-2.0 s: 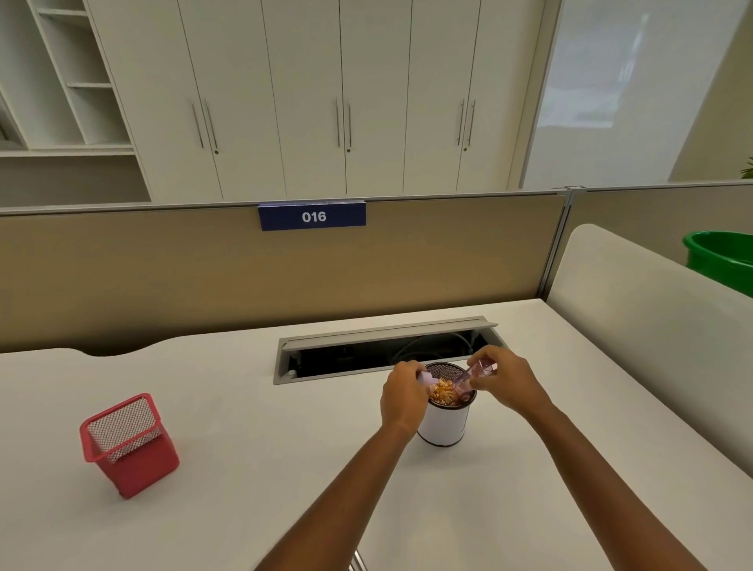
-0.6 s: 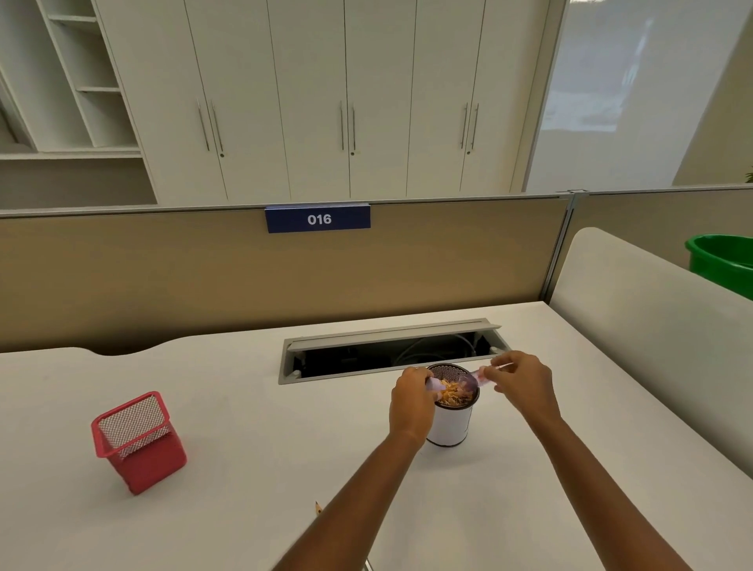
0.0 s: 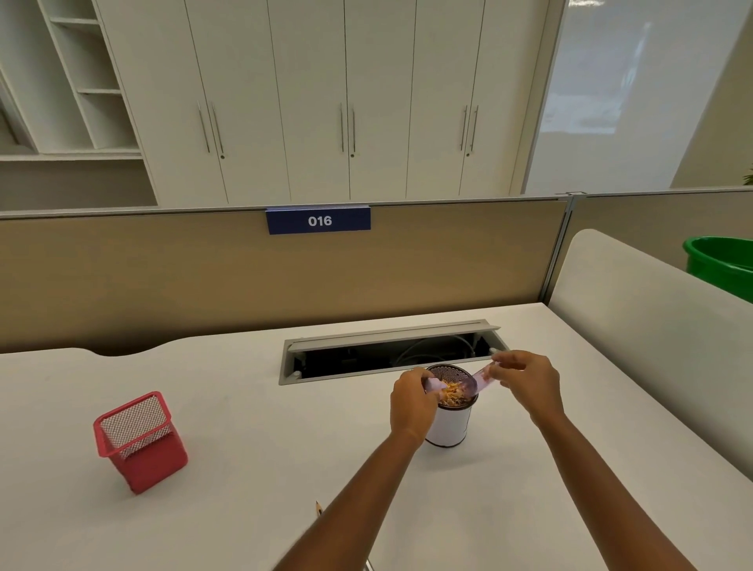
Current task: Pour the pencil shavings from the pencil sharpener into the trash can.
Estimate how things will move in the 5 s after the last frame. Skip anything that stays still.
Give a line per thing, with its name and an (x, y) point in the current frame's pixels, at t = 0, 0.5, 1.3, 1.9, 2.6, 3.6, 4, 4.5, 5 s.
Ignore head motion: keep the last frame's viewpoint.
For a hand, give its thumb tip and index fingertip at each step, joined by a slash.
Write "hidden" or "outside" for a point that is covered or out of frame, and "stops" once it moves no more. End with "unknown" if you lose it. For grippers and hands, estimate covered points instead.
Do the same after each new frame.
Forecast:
clear purple sharpener tube: (479, 380) (459, 364) (440, 357) (447, 356) (434, 345) (452, 376) (404, 407) (370, 459) (345, 476)
purple sharpener cap: (435, 385) (425, 360) hidden hidden hidden (395, 375) (365, 420) (328, 458) (315, 474)
left hand: (440, 379)/(431, 373) (445, 366)/(444, 356) (434, 357)/(440, 355) (441, 352)/(447, 350) (439, 351)/(431, 342) (399, 380)/(388, 356) (368, 427)/(370, 407) (331, 469)/(334, 444) (319, 484)/(324, 454)
right hand: (490, 366)/(494, 355) (458, 362)/(457, 340) (458, 349)/(434, 356) (479, 344)/(440, 356) (457, 345)/(457, 335) (477, 369)/(475, 357) (433, 401)/(428, 383) (401, 446)/(396, 423) (380, 459)/(373, 450)

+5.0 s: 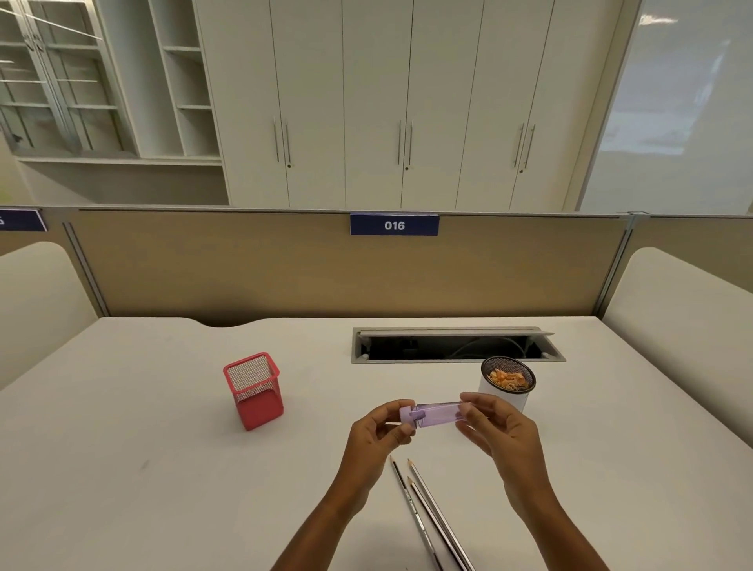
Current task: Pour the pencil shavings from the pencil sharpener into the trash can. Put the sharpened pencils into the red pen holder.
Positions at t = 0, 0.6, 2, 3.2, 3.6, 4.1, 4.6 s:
clear purple sharpener tube: (440, 413) (442, 423) (452, 458) (479, 472) stops
purple sharpener cap: (409, 416) (417, 422) (439, 445) (458, 452) stops
pair of dark pencils: (440, 520) (440, 520) (440, 520) (420, 486) (440, 480) (308, 350) (273, 367)
left hand: (411, 425)/(415, 402) (418, 428)/(428, 406) (427, 496)/(383, 423) (322, 479)/(300, 513) (315, 476)/(291, 504) (305, 465)/(284, 439) (301, 459)/(298, 453)
right hand: (463, 409)/(460, 398) (457, 400)/(455, 422) (443, 458)/(449, 466) (428, 497)/(435, 490) (432, 452)/(428, 444) (313, 345)/(313, 342) (278, 360)/(280, 357)

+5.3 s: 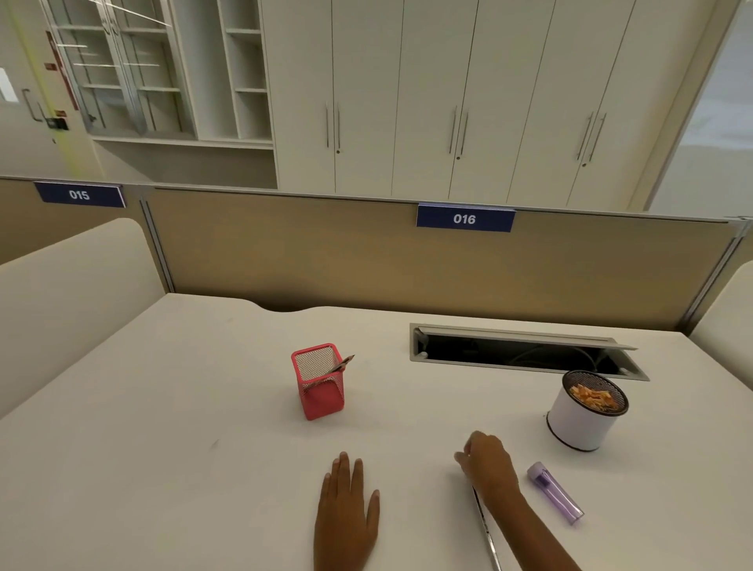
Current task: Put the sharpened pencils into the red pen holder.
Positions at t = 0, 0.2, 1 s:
black and silver pencil: (486, 529) (486, 528) (333, 355)
right hand: (459, 450)/(468, 450) (470, 480)/(479, 481) (355, 343)/(352, 340)

